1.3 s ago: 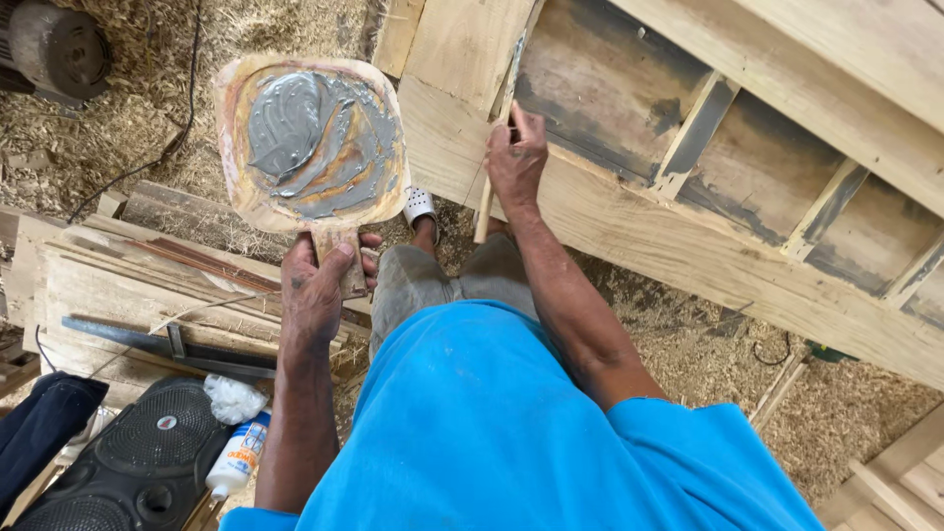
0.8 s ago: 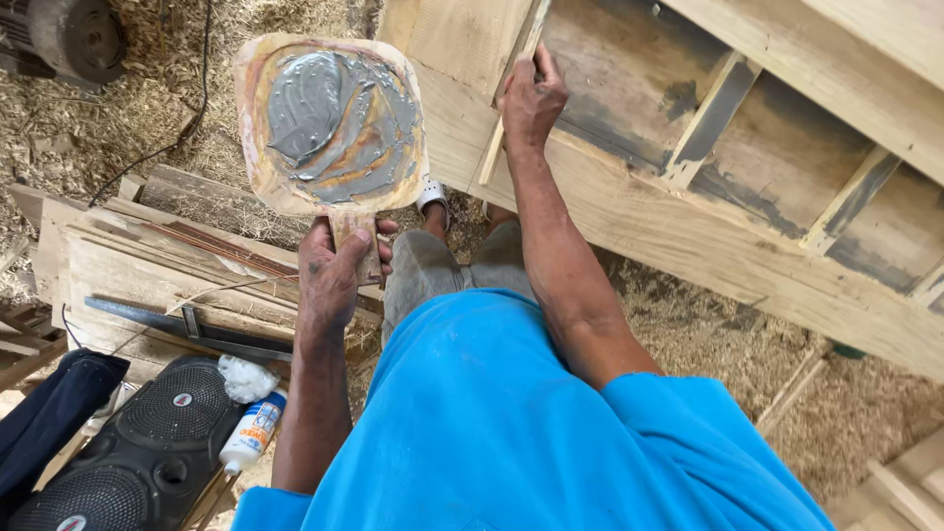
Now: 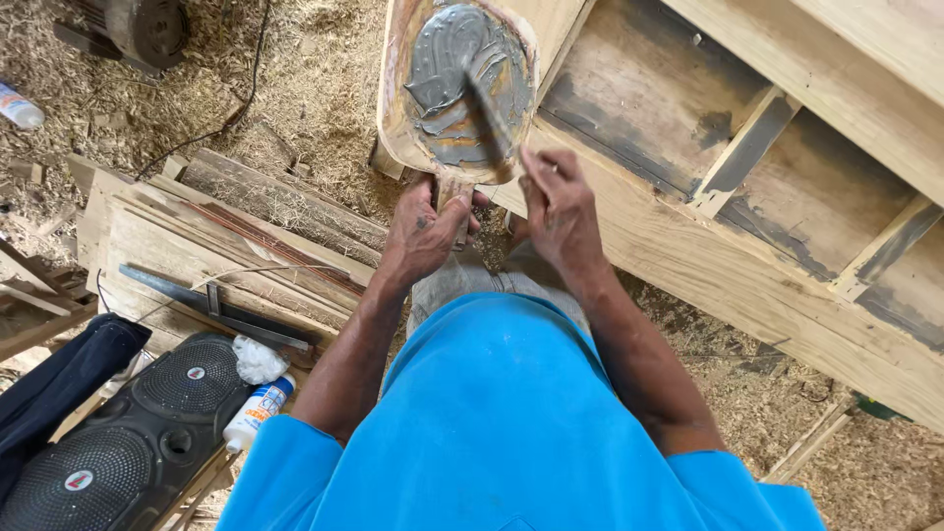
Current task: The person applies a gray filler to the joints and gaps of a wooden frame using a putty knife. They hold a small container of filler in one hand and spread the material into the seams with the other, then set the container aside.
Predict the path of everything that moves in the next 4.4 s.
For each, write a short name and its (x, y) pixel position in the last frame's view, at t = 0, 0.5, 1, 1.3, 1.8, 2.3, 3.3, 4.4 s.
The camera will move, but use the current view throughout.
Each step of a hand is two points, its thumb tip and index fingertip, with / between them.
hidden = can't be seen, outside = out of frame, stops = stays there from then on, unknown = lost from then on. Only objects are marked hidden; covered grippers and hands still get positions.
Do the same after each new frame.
wooden paddle palette with gray filler: (457, 89) (461, 86) (420, 102) (413, 89) (400, 107) (392, 103) (470, 96) (447, 197)
thin wooden spreading stick: (516, 149) (578, 124) (553, 88) (564, 95) (522, 127) (534, 156) (645, 141) (611, 138)
left hand: (467, 189)/(472, 185) (462, 190)/(471, 185) (428, 201)/(435, 193) (420, 201)/(428, 189) (409, 203)/(417, 188) (406, 203)/(413, 190) (470, 200)/(476, 200) (492, 282)/(482, 259)
right hand: (527, 175)/(526, 143) (583, 119)/(587, 99) (557, 69)/(575, 46) (559, 101)/(574, 80) (514, 119)/(537, 98) (521, 166)/(533, 138) (634, 150)/(632, 126) (611, 140)/(596, 126)

